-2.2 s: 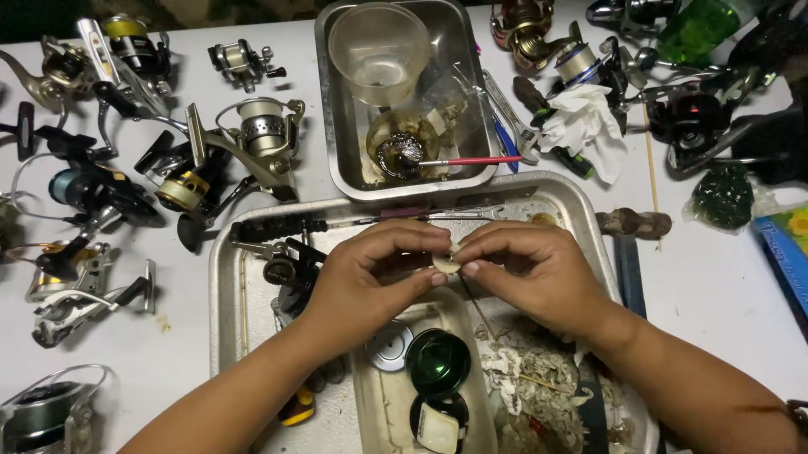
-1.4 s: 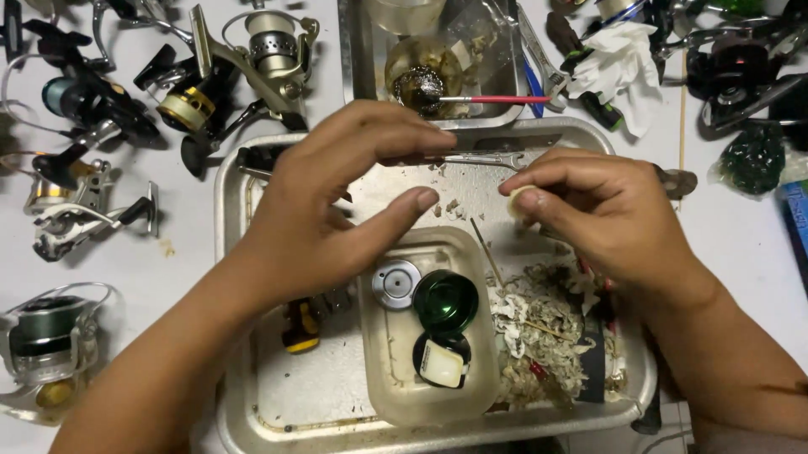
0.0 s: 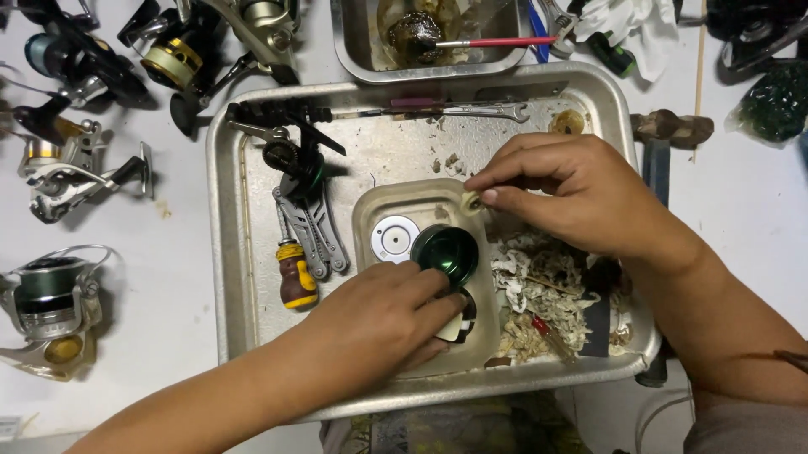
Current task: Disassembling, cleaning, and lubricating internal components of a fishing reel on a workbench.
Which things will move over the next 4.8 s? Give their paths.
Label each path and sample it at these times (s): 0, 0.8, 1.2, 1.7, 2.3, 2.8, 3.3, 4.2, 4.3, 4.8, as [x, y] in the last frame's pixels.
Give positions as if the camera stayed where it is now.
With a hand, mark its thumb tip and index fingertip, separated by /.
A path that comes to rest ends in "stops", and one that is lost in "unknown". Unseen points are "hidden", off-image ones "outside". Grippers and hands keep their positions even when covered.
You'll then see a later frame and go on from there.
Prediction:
small cream plastic gear: [472, 202] [478, 197] [478, 195] [480, 190] [476, 190] [475, 193] [472, 195] [459, 201] [457, 202] [451, 204]
black reel housing with cream button: [454, 318] [435, 328] [432, 326] [390, 229] [425, 181] [422, 172] [409, 165] [406, 88] [427, 47] [429, 47]
left hand: [438, 345]/[457, 306] [446, 359]/[451, 302] [449, 345]/[458, 312] [372, 205]/[399, 207] [403, 129]/[418, 139] [389, 119]/[427, 163] [378, 123]/[424, 191] [360, 38]/[392, 43] outside outside/[428, 2]
right hand: [485, 198]/[467, 186] [485, 188]/[469, 179] [487, 187]/[471, 176] [490, 184]/[469, 171] [488, 186]/[469, 168] [482, 184]/[463, 154] [481, 186]/[461, 161] [454, 223]/[433, 213] [458, 221]/[437, 207] [538, 54]/[526, 6]

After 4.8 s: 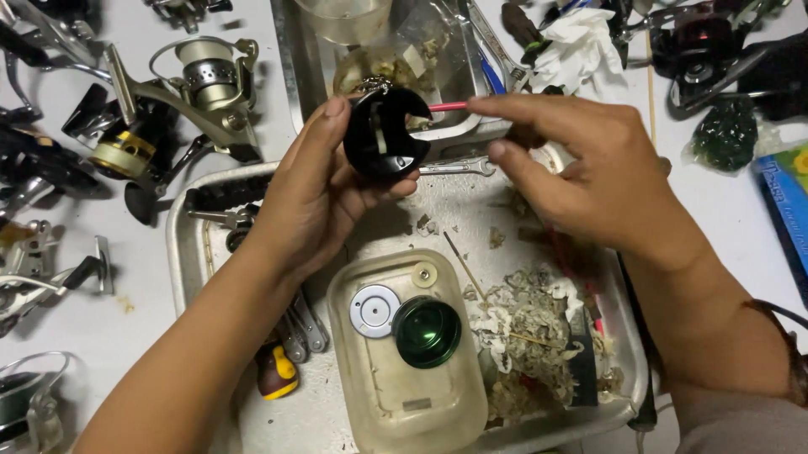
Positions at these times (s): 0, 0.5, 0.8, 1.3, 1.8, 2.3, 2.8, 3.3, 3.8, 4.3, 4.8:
black reel housing with cream button: [386, 135] [386, 147] [403, 164] [425, 187] [444, 219] [430, 221] [416, 221] [438, 220] [451, 214] [451, 217] [444, 218]
small wad of white tissue: [563, 294] [563, 294] [566, 290] [561, 273] [521, 223] [508, 206] [499, 209] [491, 203] [483, 195] [461, 198] hidden
left hand: [344, 106]/[380, 97] [349, 121]/[378, 120] [368, 136]/[399, 132] [392, 151]/[429, 157] [415, 174]/[457, 200] [403, 179]/[451, 196] [396, 179]/[444, 190] [412, 186]/[437, 182] [427, 197]/[449, 183] [419, 197]/[456, 181] [412, 196]/[452, 178]
right hand: [492, 150]/[476, 107] [527, 222]/[519, 214] [563, 305]/[575, 289] [554, 280]/[533, 268] [528, 232]/[501, 207] [525, 218]/[506, 199] [514, 219]/[495, 199] [509, 215]/[492, 188] [494, 216]/[491, 197] [461, 221]/[452, 213] [465, 231]/[450, 219]

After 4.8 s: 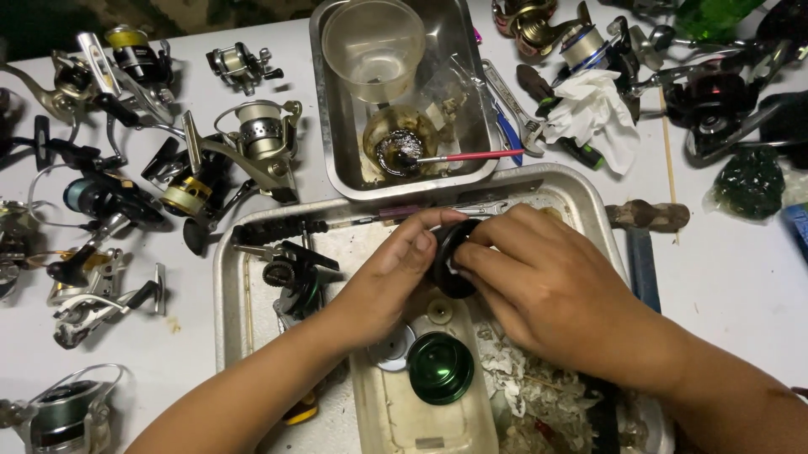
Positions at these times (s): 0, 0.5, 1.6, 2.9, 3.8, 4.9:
black reel housing with cream button: [454, 257] [456, 254] [454, 252] [455, 244] [463, 267] [415, 266]
left hand: [424, 237]/[464, 221] [428, 235]/[462, 221] [427, 231]/[464, 218] [442, 264]/[453, 214] [455, 292]/[463, 235] [369, 232]/[405, 219]
right hand: [473, 270]/[459, 258] [467, 255]/[461, 246] [464, 262]/[459, 256] [475, 255]/[467, 242] [486, 274]/[513, 295] [473, 273]/[472, 255]

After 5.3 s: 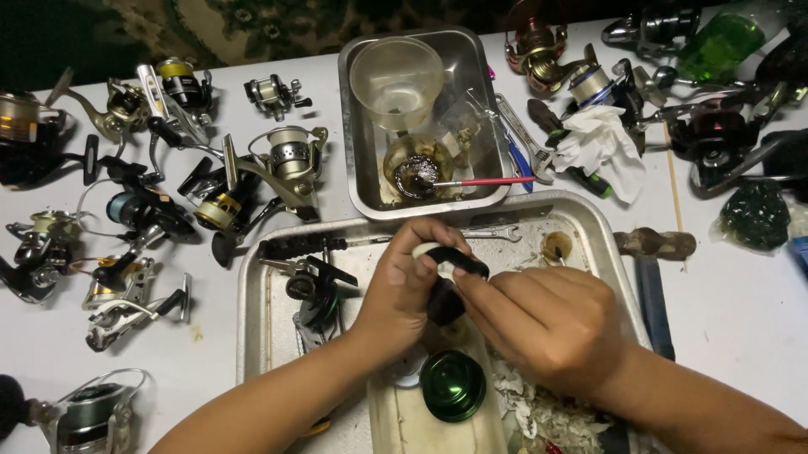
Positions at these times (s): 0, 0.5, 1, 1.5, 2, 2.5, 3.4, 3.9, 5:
black reel housing with cream button: [447, 280] [464, 287] [472, 263] [461, 267] [463, 269] [469, 276] [472, 273] [462, 279] [456, 285]
small wad of white tissue: [447, 270] hidden hidden hidden hidden hidden hidden [479, 268] hidden
left hand: [421, 261]/[450, 246] [448, 259]/[463, 255] [465, 271]/[470, 238] [457, 272]/[461, 233] [456, 274]/[463, 233] [455, 267]/[471, 240] [449, 263]/[470, 248] [438, 228]/[476, 243] [438, 234]/[472, 253]
right hand: [461, 287]/[466, 280] [482, 292]/[479, 284] [494, 266]/[494, 283] [499, 267]/[473, 249] [500, 260]/[497, 262] [484, 295]/[490, 288] [473, 278]/[478, 283] [482, 273]/[489, 264] [463, 284]/[464, 276]

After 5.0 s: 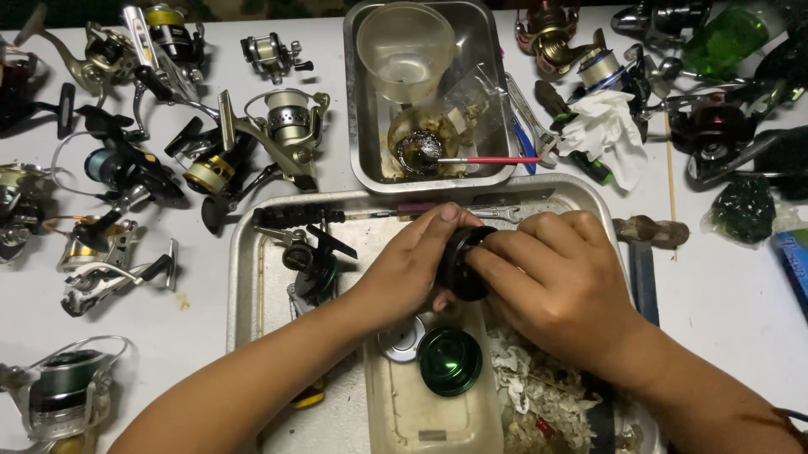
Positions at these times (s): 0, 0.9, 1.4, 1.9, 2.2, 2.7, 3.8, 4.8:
black reel housing with cream button: [465, 262] [466, 264] [477, 241] [459, 259] [467, 268] [469, 277] stops
small wad of white tissue: hidden hidden [482, 246] [475, 266] hidden hidden hidden hidden
left hand: [451, 208]/[480, 231] [458, 213]/[482, 236] [462, 220]/[487, 203] [438, 202]/[468, 231] [447, 218]/[468, 248] [460, 229]/[473, 266] [450, 222]/[472, 254] [454, 226]/[472, 260]
right hand: [478, 259]/[478, 252] [484, 255]/[482, 261] [488, 258]/[489, 245] [484, 281]/[484, 265] [483, 266]/[477, 262] [493, 261]/[505, 287] [476, 277]/[484, 273] [481, 282]/[488, 281]

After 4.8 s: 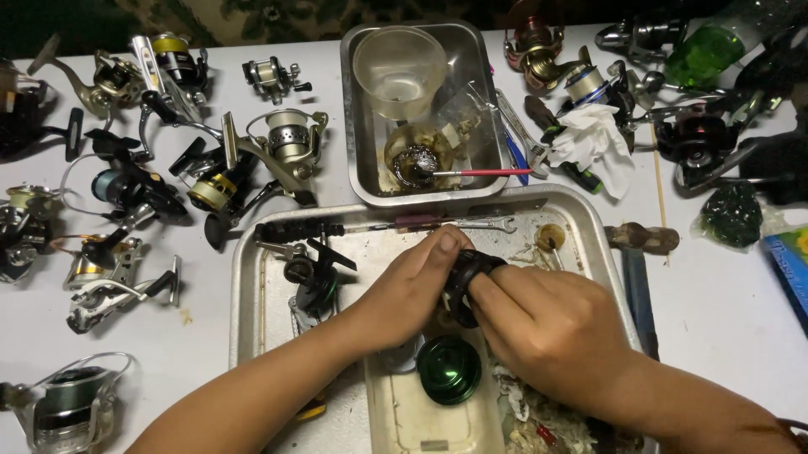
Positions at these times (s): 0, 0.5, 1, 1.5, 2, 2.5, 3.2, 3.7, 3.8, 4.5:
black reel housing with cream button: [467, 285] [469, 294] [469, 287] [468, 288] [469, 289] [468, 291] [460, 273] [460, 274] [463, 275] [469, 240]
left hand: [447, 235]/[467, 269] [453, 242]/[465, 279] [453, 238]/[457, 276] [452, 245]/[460, 273] [452, 244]/[457, 284] [451, 247]/[452, 286] [464, 296]/[470, 270] [468, 305]/[470, 266] [466, 304]/[476, 266] [442, 255]/[463, 208]
right hand: [475, 289]/[481, 288] [478, 287]/[492, 300] [474, 287]/[489, 305] [485, 276]/[499, 309] [486, 278]/[502, 311] [466, 299]/[505, 313] [494, 279]/[527, 304] [487, 288]/[529, 310] [483, 290]/[527, 314] [519, 257]/[524, 232]

